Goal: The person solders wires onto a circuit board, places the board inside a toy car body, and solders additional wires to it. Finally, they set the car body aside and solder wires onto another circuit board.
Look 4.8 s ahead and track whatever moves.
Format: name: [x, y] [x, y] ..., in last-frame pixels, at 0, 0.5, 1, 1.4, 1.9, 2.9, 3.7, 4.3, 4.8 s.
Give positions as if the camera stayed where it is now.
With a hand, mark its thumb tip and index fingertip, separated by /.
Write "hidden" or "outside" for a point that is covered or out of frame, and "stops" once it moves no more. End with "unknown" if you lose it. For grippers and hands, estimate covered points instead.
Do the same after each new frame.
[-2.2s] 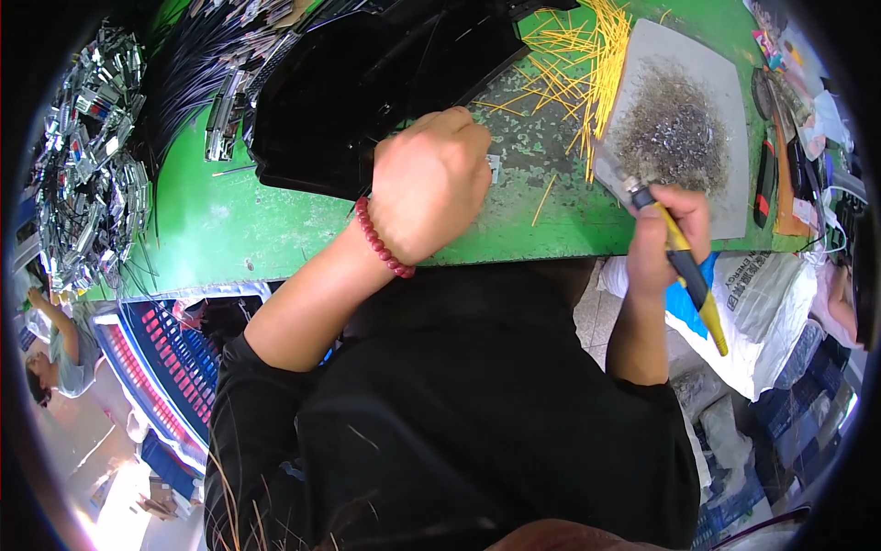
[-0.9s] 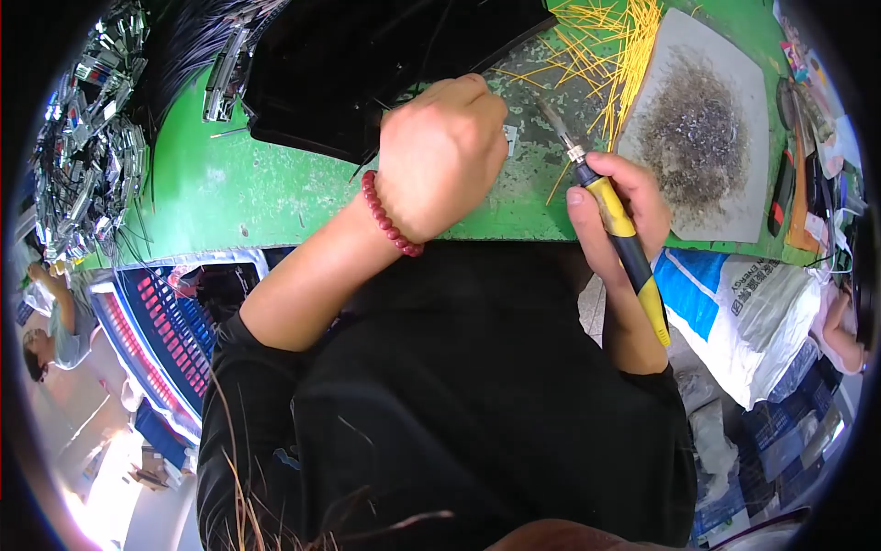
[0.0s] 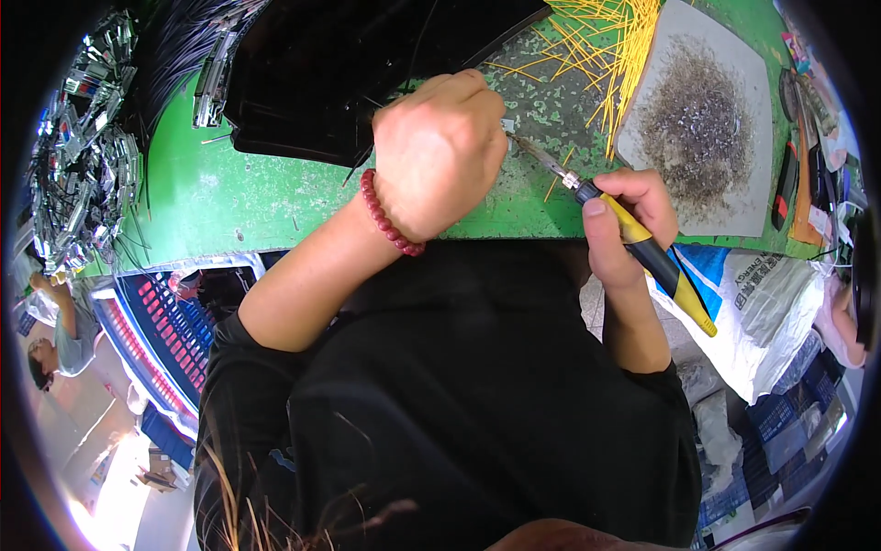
yellow and black soldering iron: [622, 225] [620, 221] [627, 224] [618, 215] [635, 218] [623, 209] [626, 208] [643, 213] [755, 200]
right hand: [583, 199]/[600, 183] [579, 197]/[596, 180] [590, 198]/[605, 184] [579, 190]/[595, 176] [611, 195]/[619, 180] [584, 182]/[599, 175] [585, 178]/[600, 173] [622, 193]/[626, 177] [750, 163]/[753, 166]

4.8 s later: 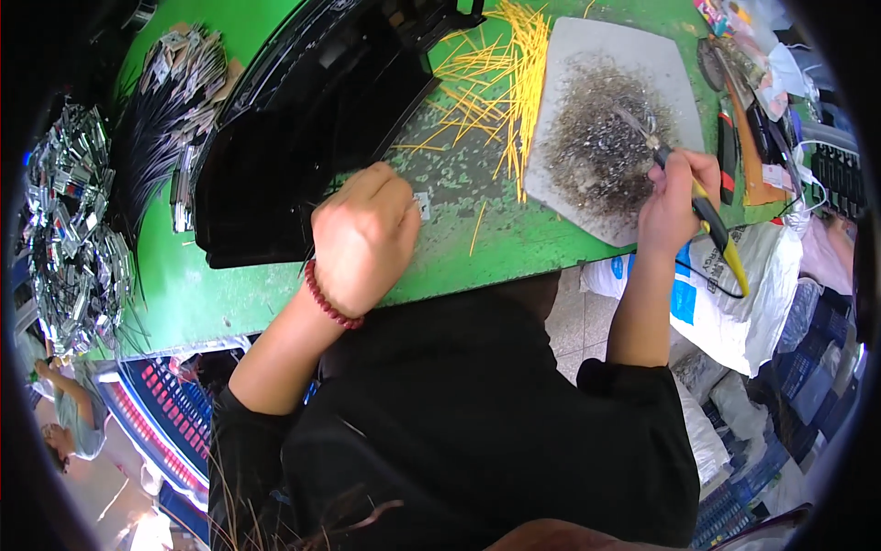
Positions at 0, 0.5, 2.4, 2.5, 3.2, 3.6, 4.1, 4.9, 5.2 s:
yellow and black soldering iron: [686, 189] [694, 157] [560, 245] [558, 243] [551, 237] [487, 224] [478, 234] [484, 228] [522, 234]
small white circuit board: [421, 207] hidden [428, 203] [426, 203] [425, 202] [426, 198] [424, 189] [418, 197] [419, 204]
right hand: [673, 155]/[676, 156] [666, 117]/[671, 124] [527, 227]/[539, 216] [525, 227]/[537, 215] [533, 231]/[543, 191] [447, 205]/[449, 170] [448, 207]/[443, 190] [447, 204]/[446, 189] [470, 213]/[481, 187]

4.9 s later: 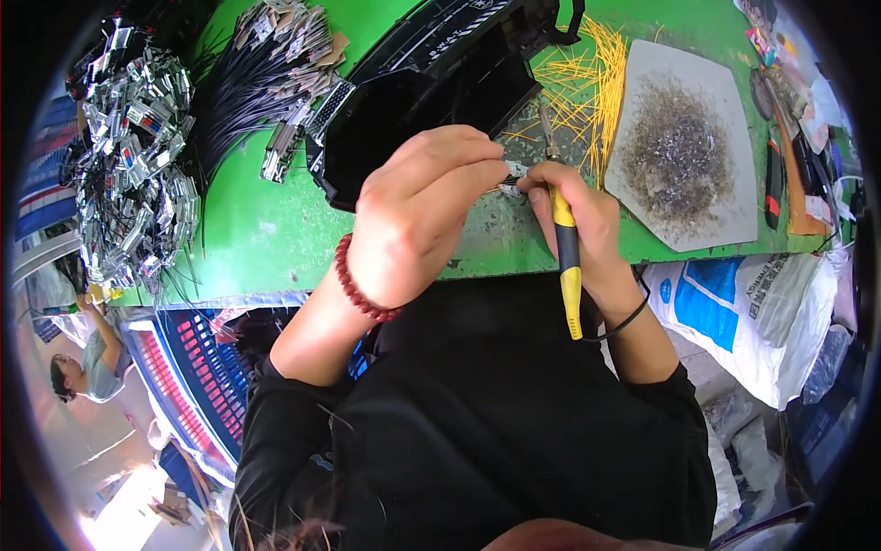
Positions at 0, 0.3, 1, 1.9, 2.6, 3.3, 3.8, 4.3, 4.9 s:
yellow and black soldering iron: [563, 216] [597, 223] [607, 225] [633, 219] [630, 251] [632, 251] [629, 252] [634, 253] [577, 214]
black toy car body: [427, 85] [416, 118] stops
thin black wire: [507, 182] [508, 190] [517, 210] hidden hidden hidden hidden hidden hidden
left hand: [461, 192]/[495, 168] [478, 189]/[484, 180] [512, 212]/[509, 206] [510, 198]/[509, 194] [503, 191]/[503, 187] [504, 191]/[504, 187] [504, 189]/[504, 184] [504, 188]/[504, 183] [497, 181]/[499, 176]
right hand: [530, 192]/[534, 176] [553, 200]/[566, 176] [539, 223]/[574, 173] [600, 202]/[604, 156] [604, 238]/[608, 223] [608, 238]/[611, 225] [600, 239]/[604, 225] [609, 241]/[613, 227] [549, 199]/[533, 179]

